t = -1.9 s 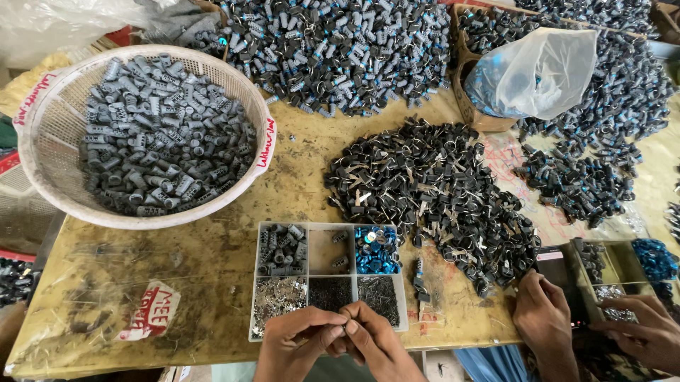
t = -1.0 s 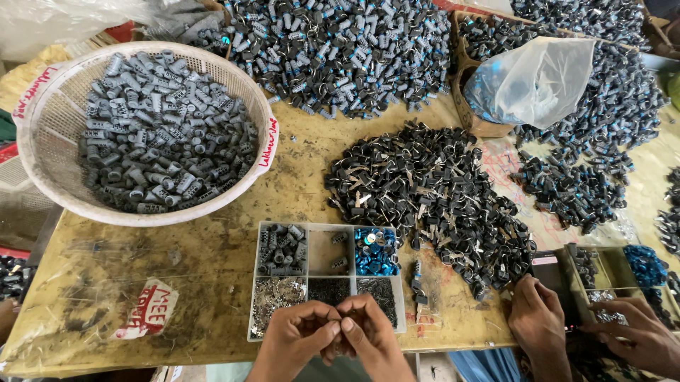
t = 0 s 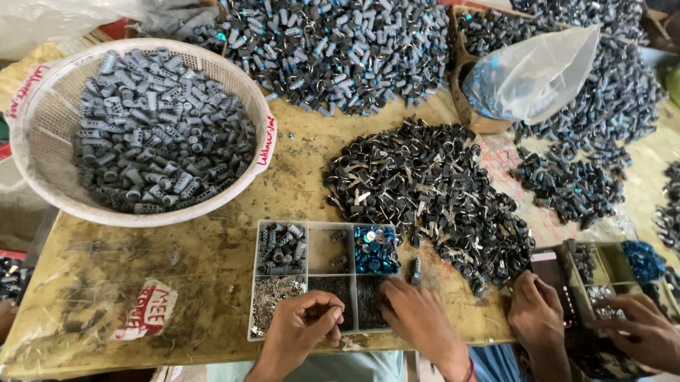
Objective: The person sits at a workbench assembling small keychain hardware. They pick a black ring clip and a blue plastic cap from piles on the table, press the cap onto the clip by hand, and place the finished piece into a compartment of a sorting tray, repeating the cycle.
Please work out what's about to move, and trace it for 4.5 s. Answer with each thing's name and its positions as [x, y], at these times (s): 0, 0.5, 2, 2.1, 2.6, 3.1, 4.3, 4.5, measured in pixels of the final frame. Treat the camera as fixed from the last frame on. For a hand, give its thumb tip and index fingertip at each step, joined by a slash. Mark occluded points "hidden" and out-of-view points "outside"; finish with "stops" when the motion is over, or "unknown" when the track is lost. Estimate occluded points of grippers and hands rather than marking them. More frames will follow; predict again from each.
left hand: [337, 313]/[342, 311] [340, 312]/[344, 313] [343, 321]/[350, 320] [344, 323]/[350, 320] [341, 328]/[348, 330] [334, 329]/[338, 329] [334, 342]/[336, 338] [337, 342]/[338, 337]
right hand: [384, 306]/[383, 290] [376, 309]/[379, 300] [356, 330]/[361, 320] [358, 329]/[361, 321] [361, 333]/[360, 324] [355, 331]/[346, 322] [449, 287]/[451, 260] [456, 273]/[456, 246]

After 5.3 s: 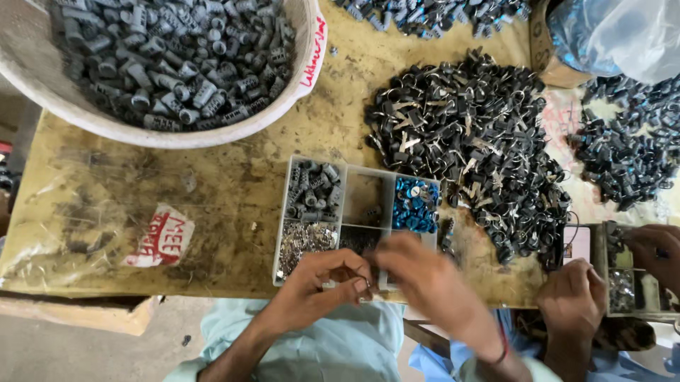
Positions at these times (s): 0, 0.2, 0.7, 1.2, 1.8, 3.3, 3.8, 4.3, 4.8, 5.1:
key set with blue-capped grey lock cylinder: [446, 238] [446, 238] [446, 238] [446, 238] hidden [463, 257] [404, 293] [374, 300] hidden hidden
grey slotted lock cylinder: [381, 252] [383, 270] [381, 290] [391, 294] [364, 276] [347, 265] [353, 285] hidden hidden hidden
shiny blue cap: hidden hidden hidden hidden hidden [360, 268] [366, 289] hidden hidden hidden
left hand: [365, 283]/[367, 283] [364, 293]/[370, 293] [370, 292]/[366, 295] [379, 301]/[376, 278] [368, 282]/[370, 275] [357, 272]/[365, 257] [360, 294]/[366, 276] [362, 307]/[354, 302] [309, 271]/[308, 254] [308, 261]/[302, 255]
right hand: [386, 261]/[380, 245] [382, 282]/[381, 254] [399, 294]/[382, 278] [380, 297]/[387, 269] [430, 198]/[427, 199] [462, 265]/[467, 252] [387, 291]/[416, 283] [367, 331]/[376, 280] [365, 268]/[369, 262] [357, 271]/[366, 262]

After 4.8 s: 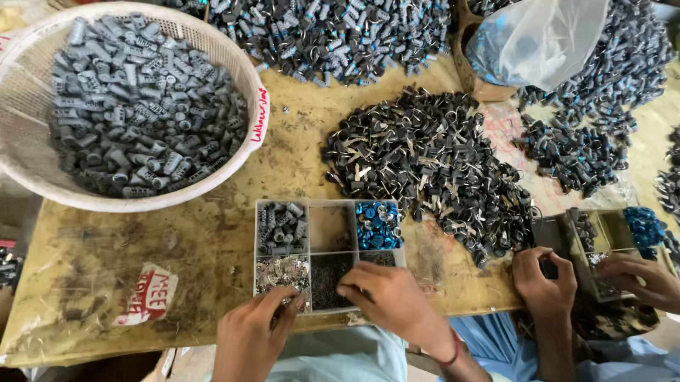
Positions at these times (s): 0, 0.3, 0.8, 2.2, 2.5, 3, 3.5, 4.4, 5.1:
left hand: [293, 306]/[291, 290] [292, 297]/[285, 292] [311, 296]/[309, 285] [338, 301]/[338, 287] [341, 305]/[344, 303] [344, 303]/[346, 296] [346, 300]/[346, 295] [341, 318]/[343, 317] [338, 304]/[340, 306]
right hand: [342, 292]/[345, 285] [339, 298]/[346, 287] [346, 286]/[345, 282] [350, 295]/[353, 295] [351, 299]/[346, 290] [377, 288]/[377, 280] [374, 290]/[373, 283] [351, 322]/[353, 312] [337, 244]/[329, 234]

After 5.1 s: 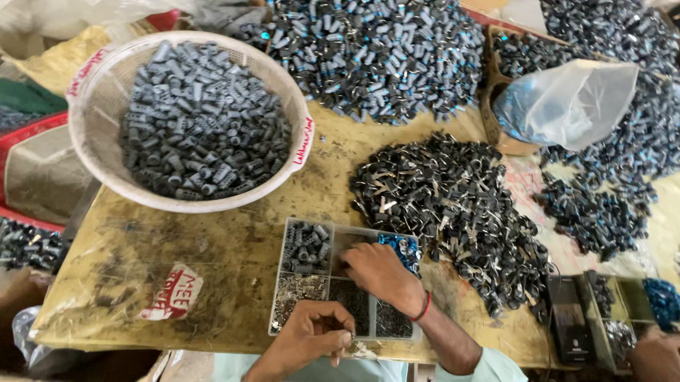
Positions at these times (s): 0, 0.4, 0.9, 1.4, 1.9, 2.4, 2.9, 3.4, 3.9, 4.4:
grey slotted lock cylinder: hidden hidden [371, 321] [368, 332] [371, 335] [365, 340] [361, 340] [370, 360] [378, 368] [372, 332]
left hand: [349, 332]/[349, 334] [350, 338]/[351, 340] [350, 333]/[353, 336] [355, 339]/[350, 343] [359, 344]/[353, 346] [355, 341]/[348, 343] [354, 340]/[347, 340] [372, 369]/[376, 358] outside/[384, 373] [353, 353]/[371, 337]
right hand: [352, 272]/[345, 260] [353, 273]/[358, 265] [370, 336]/[375, 303] [369, 336]/[373, 314] [371, 338]/[367, 312] [379, 343]/[369, 320] [381, 352]/[366, 325] [400, 270]/[404, 261] [407, 254]/[409, 248] [390, 344]/[384, 319]

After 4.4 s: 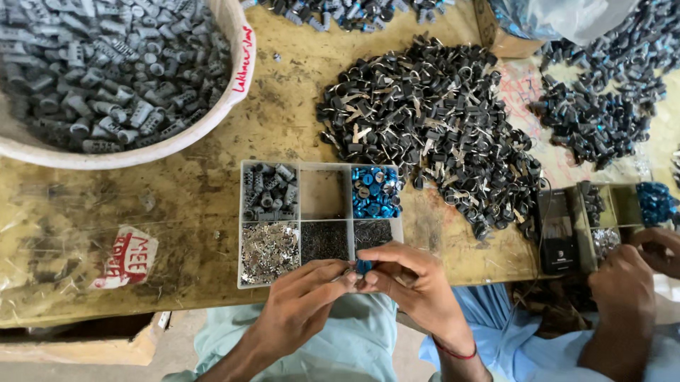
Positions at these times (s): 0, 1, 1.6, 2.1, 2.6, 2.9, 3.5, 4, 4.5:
grey slotted lock cylinder: [352, 272] hidden [335, 259] hidden hidden hidden [417, 228] stops
shiny blue cap: [363, 266] [353, 271] [345, 257] [349, 268] [374, 249] [388, 238] [415, 218] stops
black-headed keys on a ring: hidden hidden [430, 170] [386, 261] [358, 280] [383, 268] [426, 246] stops
left hand: [333, 294]/[349, 278] [337, 299]/[347, 272] [339, 262]/[342, 247] [345, 274]/[349, 254] [350, 293]/[355, 275] [303, 262]/[300, 246] [277, 265]/[270, 259] [273, 266]/[266, 257] [267, 265]/[273, 253]
right hand: [372, 281]/[364, 257] [361, 281]/[358, 267] [423, 171]/[430, 163] [431, 243]/[425, 231] [383, 300]/[356, 258] [429, 257]/[427, 222] [326, 261]/[329, 250] [333, 257]/[335, 249] [332, 255]/[335, 248]

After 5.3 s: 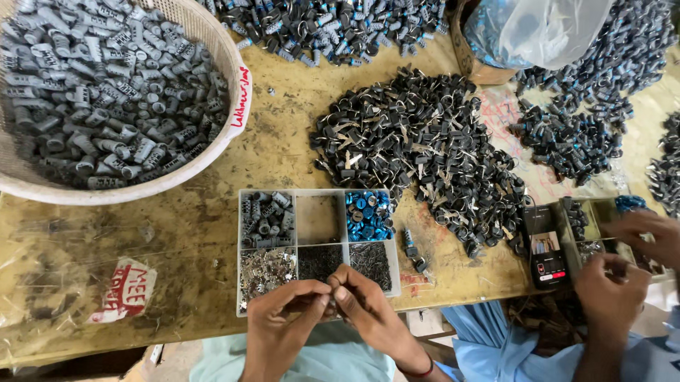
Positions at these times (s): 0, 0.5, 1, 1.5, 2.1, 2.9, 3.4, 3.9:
left hand: [322, 298]/[325, 287] [323, 298]/[328, 289] [324, 302]/[326, 293] [326, 294]/[326, 284] [329, 292]/[330, 287] [326, 309]/[327, 308] [317, 311]/[318, 314] [325, 316]/[324, 316]
right hand: [337, 290]/[336, 299] [334, 292]/[329, 300] [332, 294]/[329, 284] [369, 277]/[372, 269] [360, 287]/[362, 279] [344, 309]/[334, 301] [283, 205]/[289, 195] [282, 203]/[287, 196]

